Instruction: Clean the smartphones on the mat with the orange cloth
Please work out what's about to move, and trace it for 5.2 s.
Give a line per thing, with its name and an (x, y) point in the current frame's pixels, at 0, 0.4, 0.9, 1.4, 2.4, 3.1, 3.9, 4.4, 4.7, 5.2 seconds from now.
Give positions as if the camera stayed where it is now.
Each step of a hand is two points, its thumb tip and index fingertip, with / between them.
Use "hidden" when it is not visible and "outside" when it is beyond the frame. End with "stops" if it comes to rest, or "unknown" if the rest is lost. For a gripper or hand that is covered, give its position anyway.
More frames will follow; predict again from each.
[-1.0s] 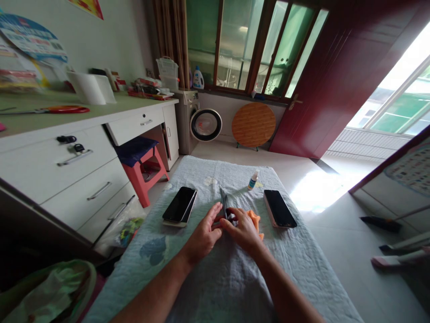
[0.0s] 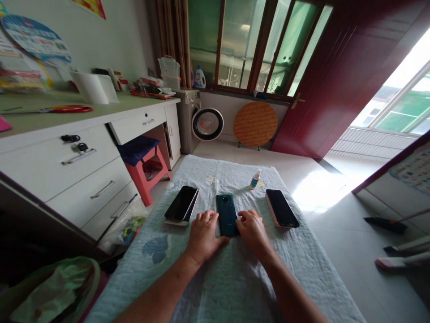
smartphone with teal back: (227, 215) (227, 214) (226, 211) (238, 206) (229, 214) (225, 211) (280, 205) (279, 205) (278, 205) (283, 207)
left hand: (227, 239)/(220, 218) (225, 236)/(220, 216) (218, 233)/(220, 213) (217, 227)/(219, 210) (221, 223)/(220, 211) (210, 216)/(212, 204) (216, 219)/(216, 207) (217, 220)/(217, 209) (218, 220)/(217, 209) (218, 214)/(218, 211)
right hand: (239, 220)/(237, 216) (231, 222)/(234, 214) (226, 227)/(233, 216) (247, 215)/(244, 220) (234, 220)/(241, 221) (223, 218)/(232, 208) (276, 205)/(288, 196) (274, 204)/(284, 197) (273, 204)/(284, 198) (254, 221)/(254, 215)

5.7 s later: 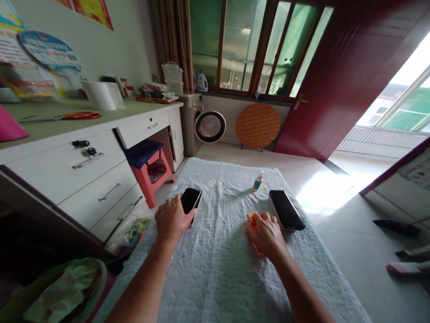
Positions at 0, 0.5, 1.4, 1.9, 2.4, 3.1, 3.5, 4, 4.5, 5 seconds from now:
black smartphone: (187, 205) (188, 204) (226, 223) (227, 229) (229, 226) (231, 224) stops
orange cloth: (253, 227) (252, 229) (252, 234) (246, 231) (228, 225) (233, 216) (228, 227) (232, 219) (233, 224) (233, 224)
left hand: (193, 207)/(180, 196) (192, 209)/(181, 198) (219, 222)/(222, 210) (220, 253)/(226, 220) (229, 249)/(227, 225) (232, 246)/(228, 222) stops
right hand: (249, 225)/(252, 223) (253, 225)/(251, 230) (245, 215)/(245, 215) (242, 216)/(237, 214) (234, 231)/(224, 234) (239, 224)/(228, 220) (233, 232)/(225, 235) (237, 228)/(227, 229) (241, 225)/(232, 226) (236, 226)/(229, 229)

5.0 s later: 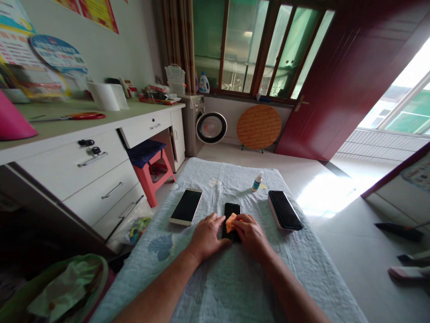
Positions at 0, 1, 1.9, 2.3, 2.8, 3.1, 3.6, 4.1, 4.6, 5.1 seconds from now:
orange cloth: (231, 223) (226, 205) (223, 206) (235, 205) (228, 210) (226, 210) (226, 206) (230, 205) (227, 208) (230, 205)
left hand: (231, 243)/(227, 219) (231, 242)/(228, 221) (232, 241)/(229, 219) (231, 241)/(228, 222) (231, 242)/(227, 224) (230, 242)/(228, 225) (231, 241)/(232, 226) stops
right hand: (234, 225)/(228, 227) (229, 207)/(224, 212) (226, 209)/(221, 214) (239, 206)/(233, 209) (232, 214)/(223, 220) (231, 213)/(224, 219) (230, 210)/(223, 216) (234, 209)/(227, 212) (232, 212)/(224, 216) (234, 209)/(227, 212)

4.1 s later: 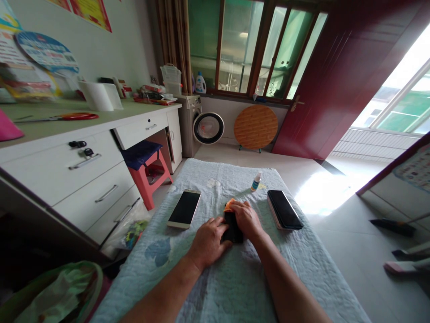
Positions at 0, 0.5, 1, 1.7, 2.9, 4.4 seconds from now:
orange cloth: (230, 205) (227, 209) (229, 206) (227, 210) (244, 227) (225, 206)
right hand: (234, 210)/(227, 213) (232, 213)/(224, 218) (233, 210)/(227, 213) (230, 214)/(223, 218) (241, 218)/(237, 222) (227, 208)/(222, 212)

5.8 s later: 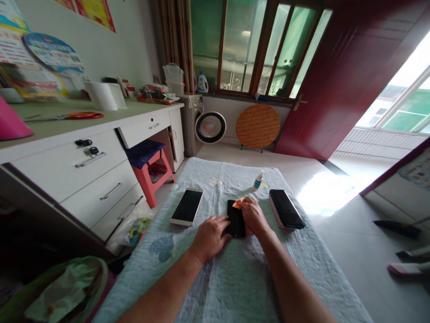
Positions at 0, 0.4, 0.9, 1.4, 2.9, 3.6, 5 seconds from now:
orange cloth: (239, 205) (245, 231) (241, 207) (249, 231) (229, 222) (233, 206) (229, 208)
left hand: (229, 236)/(233, 224) (232, 236)/(232, 224) (229, 236)/(233, 224) (230, 235)/(232, 223) (231, 233)/(228, 208) (234, 236)/(233, 221) (233, 237)/(232, 223)
right hand: (242, 207)/(235, 207) (242, 231)/(234, 234) (243, 206)/(235, 204) (243, 229)/(241, 231) (234, 226)/(226, 233) (238, 207)/(231, 206) (229, 207)/(226, 211)

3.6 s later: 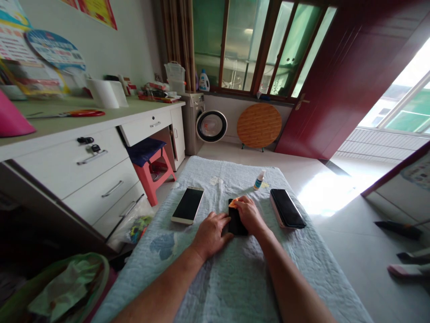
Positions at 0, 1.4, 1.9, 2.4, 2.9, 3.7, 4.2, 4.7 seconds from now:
orange cloth: (234, 205) (230, 207) (241, 209) (250, 218) (261, 243) (254, 234) (264, 243) (231, 217)
left hand: (234, 235)/(234, 220) (234, 235)/(232, 222) (234, 236)/(232, 221) (234, 236)/(233, 221) (236, 236)/(233, 220) (236, 235)/(233, 220) (234, 234)/(233, 219) (234, 234)/(232, 205)
right hand: (239, 206)/(232, 205) (230, 206)/(226, 210) (237, 198)/(233, 201) (249, 205)/(245, 208) (250, 224)/(252, 233) (248, 213)/(247, 220) (248, 225)/(251, 234) (234, 219)/(229, 224)

